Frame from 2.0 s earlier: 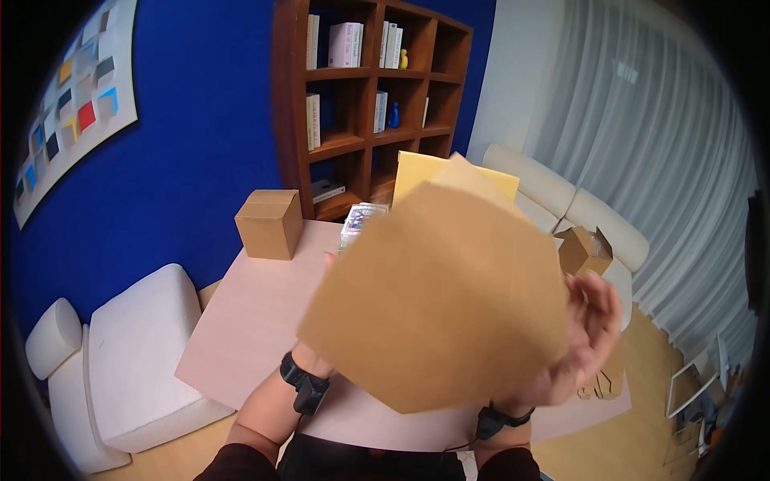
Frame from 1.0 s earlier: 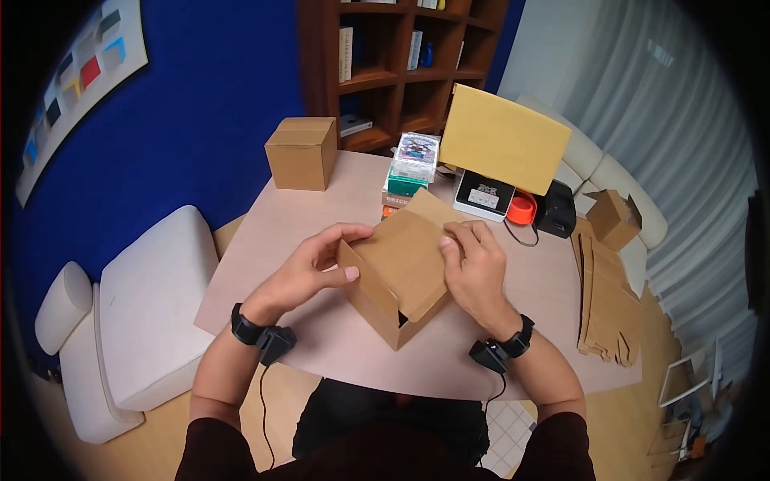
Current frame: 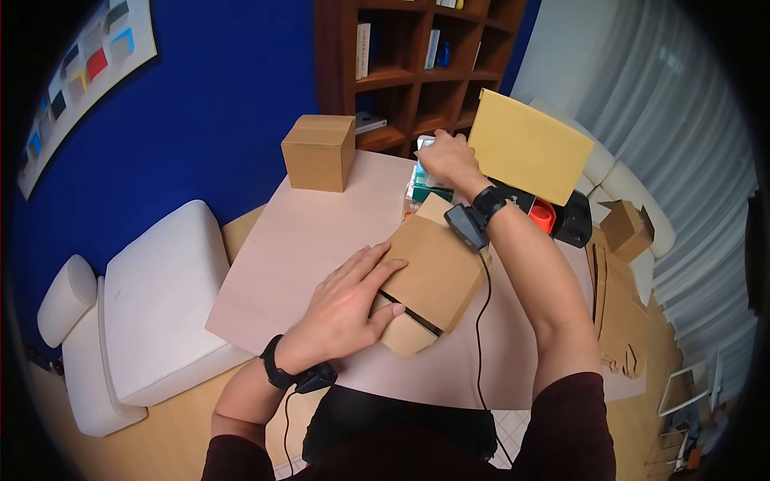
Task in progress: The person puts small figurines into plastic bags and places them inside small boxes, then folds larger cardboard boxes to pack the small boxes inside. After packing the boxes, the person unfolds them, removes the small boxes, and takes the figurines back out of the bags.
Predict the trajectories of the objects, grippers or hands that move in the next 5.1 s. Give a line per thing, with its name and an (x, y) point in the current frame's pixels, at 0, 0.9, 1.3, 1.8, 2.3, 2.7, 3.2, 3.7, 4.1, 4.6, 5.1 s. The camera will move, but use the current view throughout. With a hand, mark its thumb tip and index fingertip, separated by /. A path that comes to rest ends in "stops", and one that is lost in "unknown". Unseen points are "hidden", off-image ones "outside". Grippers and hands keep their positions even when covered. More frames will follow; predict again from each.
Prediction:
brown cardboard box: (423, 277) (409, 274) (419, 268) (435, 272) (430, 269) (408, 267) (320, 226) (309, 190) (319, 192) (324, 181) (324, 181)
brown cardboard box: (618, 310) (618, 310) (618, 310) (618, 310) (618, 310) (618, 310) (618, 310) (618, 310) (632, 320) (637, 318) (669, 190)
small white and purple printed box: (430, 156) (424, 260) (432, 281) hidden hidden hidden hidden hidden hidden hidden hidden
left hand: (397, 311)/(399, 261) (353, 231)/(359, 226) (361, 226)/(365, 210) (441, 324)/(427, 262) (426, 313)/(422, 258) (399, 310)/(414, 265) (328, 247)/(340, 203) (295, 208)/(313, 172) (290, 209)/(321, 170) (478, 245)/(508, 229) (532, 242)/(544, 181)
right hand: (426, 153)/(438, 138) (443, 259)/(456, 207) (470, 232)/(476, 204) (458, 276)/(456, 251) (468, 274)/(465, 234) (453, 280)/(450, 249) (416, 306)/(407, 257) (622, 309)/(634, 301) (631, 337)/(643, 342) (652, 342)/(654, 345) (710, 251)/(709, 246)

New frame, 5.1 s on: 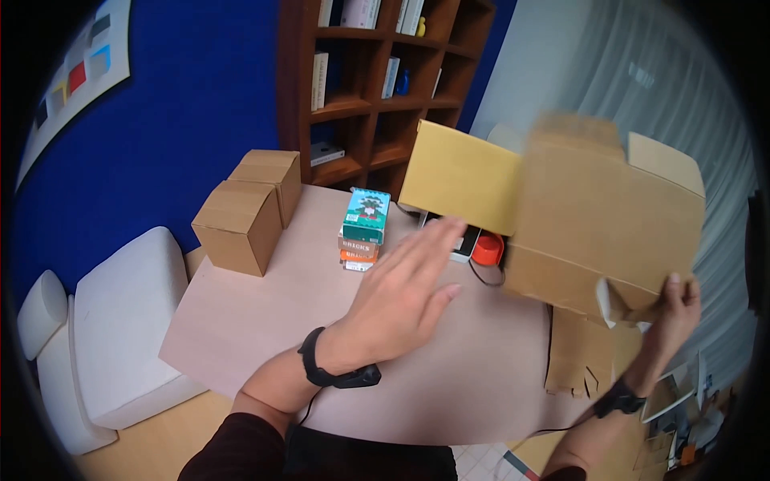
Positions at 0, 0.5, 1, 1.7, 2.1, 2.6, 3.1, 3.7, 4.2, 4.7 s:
brown cardboard box: (605, 222) (457, 189) (416, 210) (465, 203) (509, 200) (449, 187) (374, 163) (413, 183) (439, 178) (391, 166)
left hand: (447, 286)/(457, 222) (348, 231)/(365, 173) (398, 313)/(385, 221) (417, 258)/(372, 179) (398, 251)/(466, 253) (363, 248)/(399, 221) (366, 257)/(359, 222) (385, 267)/(380, 248) (402, 302)/(437, 249) (410, 268)/(313, 204)
right hand: (674, 272)/(674, 266) (549, 231)/(542, 227) (521, 227)/(531, 201) (499, 256)/(514, 219) (512, 294)/(528, 256) (489, 291)/(501, 218) (451, 290)/(517, 197) (506, 276)/(528, 229) (520, 256)/(545, 221) (477, 280)/(528, 224)

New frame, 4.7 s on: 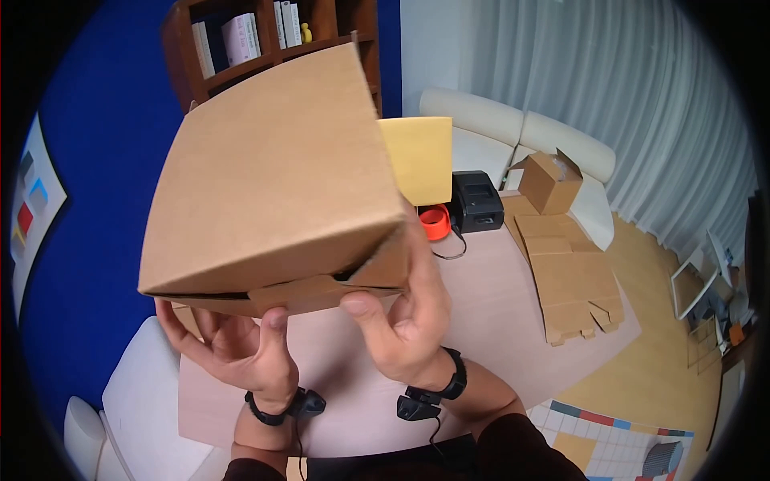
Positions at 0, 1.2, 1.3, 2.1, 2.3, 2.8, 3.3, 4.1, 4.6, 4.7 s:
brown cardboard box: (283, 192) (308, 221) (303, 273) (265, 390) (241, 385) (250, 384) (244, 385) (251, 400) (239, 393) (240, 392)
small teal printed box: (259, 249) (259, 249) (259, 249) (259, 249) (259, 249) (287, 242) (214, 337) (215, 427) stops
left hand: (270, 309)/(173, 288) (186, 283)/(232, 242) (217, 275)/(267, 247) (218, 340)/(232, 296) (225, 333)/(233, 318) (210, 357)/(212, 344) (207, 352)/(215, 335) (220, 379)/(218, 348) (183, 344)/(211, 336) (175, 332)/(208, 331)
right hand: (339, 297)/(385, 207) (437, 362)/(464, 238) (527, 307)/(517, 197) (283, 309)/(270, 302) (228, 304)/(209, 286) (269, 256)/(286, 212) (237, 341)/(209, 278) (321, 329)/(314, 285) (302, 381)/(290, 330) (301, 384)/(287, 335)

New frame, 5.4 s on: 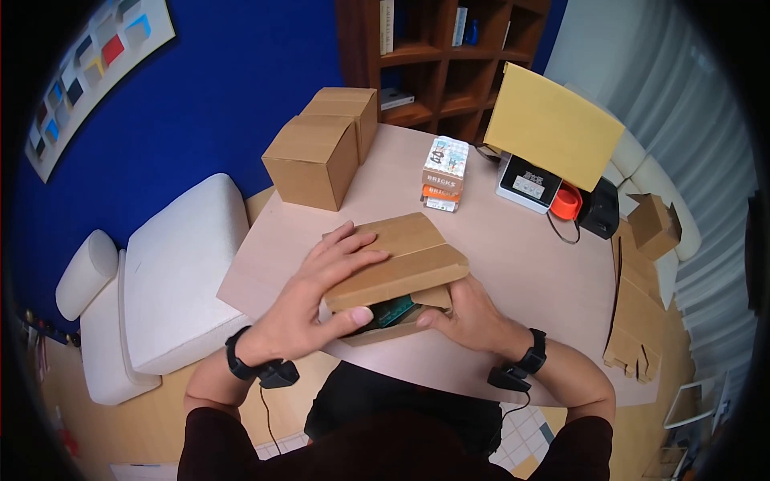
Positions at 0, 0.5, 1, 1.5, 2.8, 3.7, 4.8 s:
brown cardboard box: (391, 277) (382, 276) (345, 261) (299, 215) (299, 205) stops
brown cardboard box: (635, 315) (635, 315) (635, 315) (635, 315) (661, 320) (595, 109) (476, 124)
left hand: (370, 321)/(383, 258) (368, 324)/(391, 290) (351, 308)/(362, 256) (262, 239)/(283, 205) (539, 275)/(571, 260) (458, 122)/(441, 63) (440, 203)/(436, 187)
right hand: (414, 322)/(425, 251) (416, 322)/(432, 246) (390, 329)/(392, 253) (616, 277)/(632, 262) (698, 338)/(698, 339) (634, 184)/(629, 166) (659, 340)/(662, 335)

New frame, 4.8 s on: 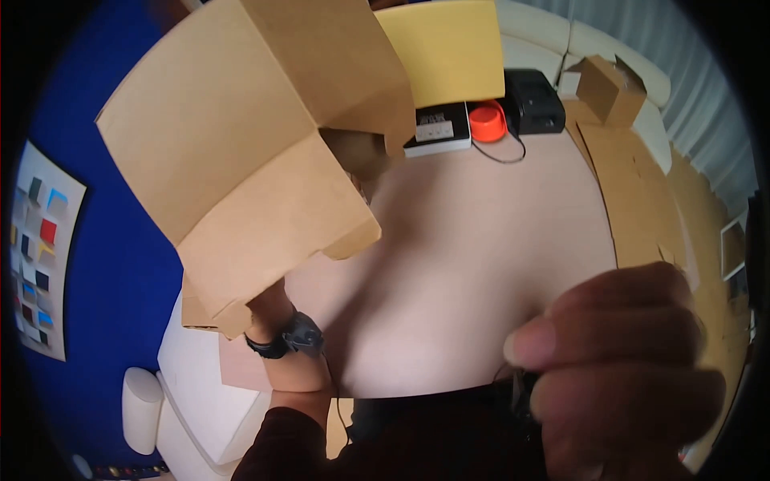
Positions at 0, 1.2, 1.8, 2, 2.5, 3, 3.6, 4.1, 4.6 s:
brown cardboard box: (259, 150) (278, 151) (219, 129) (108, 132) hidden hidden (63, 146) hidden hidden
left hand: (292, 240)/(293, 219) (281, 227)/(282, 214) (229, 238)/(232, 217) (273, 182)/(215, 131) (288, 195)/(250, 115) (283, 201)/(271, 175) (271, 216)/(260, 161) (308, 231)/(293, 167) (329, 259)/(338, 165)
right hand: (577, 413)/(584, 403) (469, 263)/(494, 218) (431, 115)/(393, 28) (425, 125)/(421, 62) (455, 159)/(438, 89) (461, 114)/(449, 53) (445, 163)/(426, 59) (454, 70)/(461, 21) (465, 82)/(479, 25)

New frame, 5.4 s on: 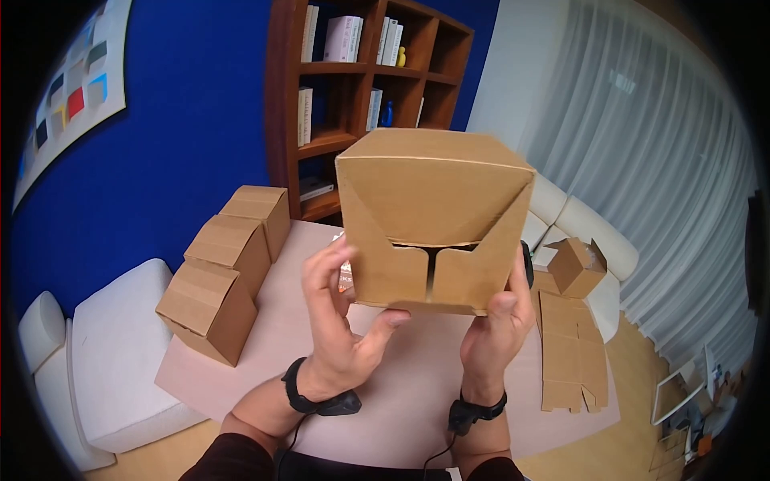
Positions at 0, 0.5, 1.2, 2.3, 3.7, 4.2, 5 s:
brown cardboard box: (433, 219) (417, 218) (402, 209) (378, 341) (326, 350) (304, 357) (313, 350)
small white and brown bricks box: (344, 267) (344, 267) (344, 267) (344, 267) (344, 267) (340, 252) (314, 377)
left hand: (413, 317)/(353, 238) (405, 296)/(323, 231) (279, 241)/(344, 227) (323, 363)/(330, 320) (259, 333)/(265, 335) (235, 336)/(244, 341) (242, 322)/(251, 318)
right hand: (510, 291)/(507, 229) (457, 286)/(497, 240) (492, 363)/(540, 279) (426, 346)/(436, 304) (353, 273)/(356, 217) (345, 280)/(331, 242) (356, 349)/(364, 291)

